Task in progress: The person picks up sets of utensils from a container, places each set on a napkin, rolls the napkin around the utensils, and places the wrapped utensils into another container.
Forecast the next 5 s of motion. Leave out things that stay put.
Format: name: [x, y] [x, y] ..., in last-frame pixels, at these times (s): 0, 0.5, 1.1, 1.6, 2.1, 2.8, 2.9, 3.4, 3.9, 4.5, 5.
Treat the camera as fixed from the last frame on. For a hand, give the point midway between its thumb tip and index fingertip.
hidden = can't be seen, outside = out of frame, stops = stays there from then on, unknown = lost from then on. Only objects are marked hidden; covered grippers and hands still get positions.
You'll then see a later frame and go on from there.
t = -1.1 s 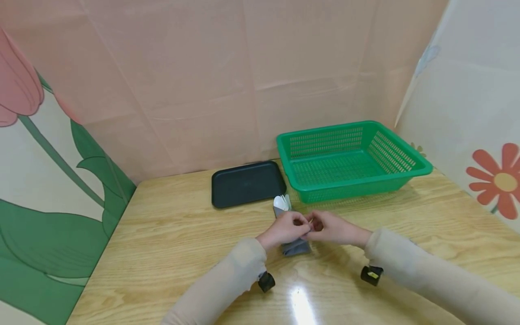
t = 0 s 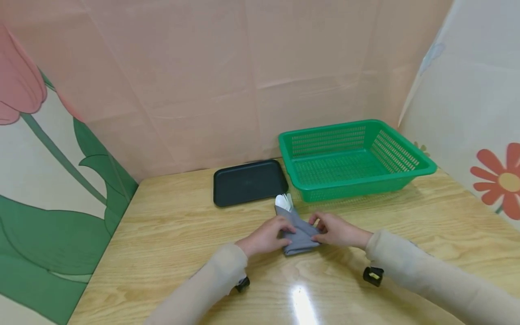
right hand: [320, 233] [320, 234] [322, 234] [322, 235] [322, 228] [309, 236] stops

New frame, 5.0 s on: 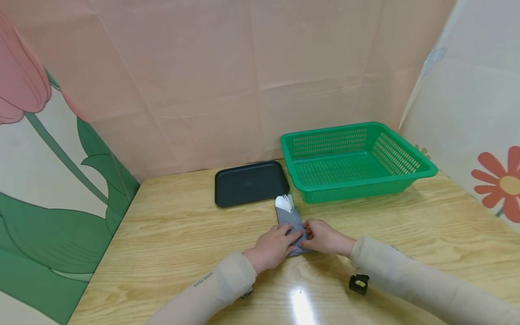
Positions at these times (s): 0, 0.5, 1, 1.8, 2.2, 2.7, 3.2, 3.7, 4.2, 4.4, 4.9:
gray napkin with white plastic cutlery: [291, 227] [291, 227] [292, 227] [291, 227] [291, 226] [291, 227] [291, 229] [290, 227] [288, 225] [286, 224] [282, 217]
left hand: [308, 241] [308, 242] [304, 234] [294, 231] [295, 233] [296, 233] [296, 234] [296, 235] [303, 226] [302, 224] [298, 218]

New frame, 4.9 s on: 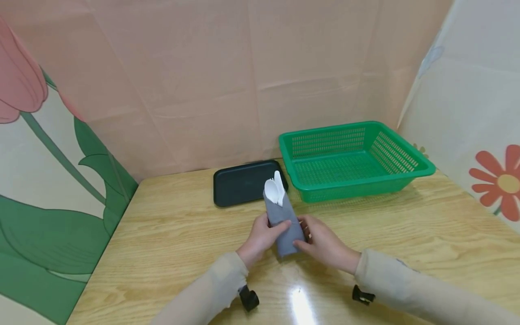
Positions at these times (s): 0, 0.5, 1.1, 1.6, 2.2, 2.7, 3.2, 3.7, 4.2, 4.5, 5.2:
gray napkin with white plastic cutlery: [281, 217] [282, 213] [281, 210] [282, 209] [286, 201] [284, 200] [279, 198] [282, 200] [283, 201] [285, 202] [293, 201]
right hand: [305, 231] [304, 228] [302, 227] [301, 229] [308, 217] [307, 219] [309, 229] [307, 219] stops

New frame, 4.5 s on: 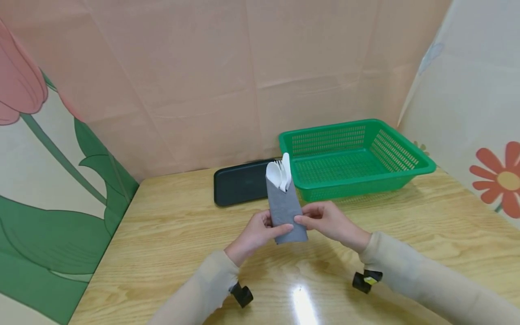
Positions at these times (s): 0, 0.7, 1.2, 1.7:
gray napkin with white plastic cutlery: [284, 201] [292, 200] [304, 190] [322, 179]
left hand: [300, 220] [307, 218] [317, 204] [319, 193]
right hand: [305, 218] [309, 216] [319, 205] [337, 193]

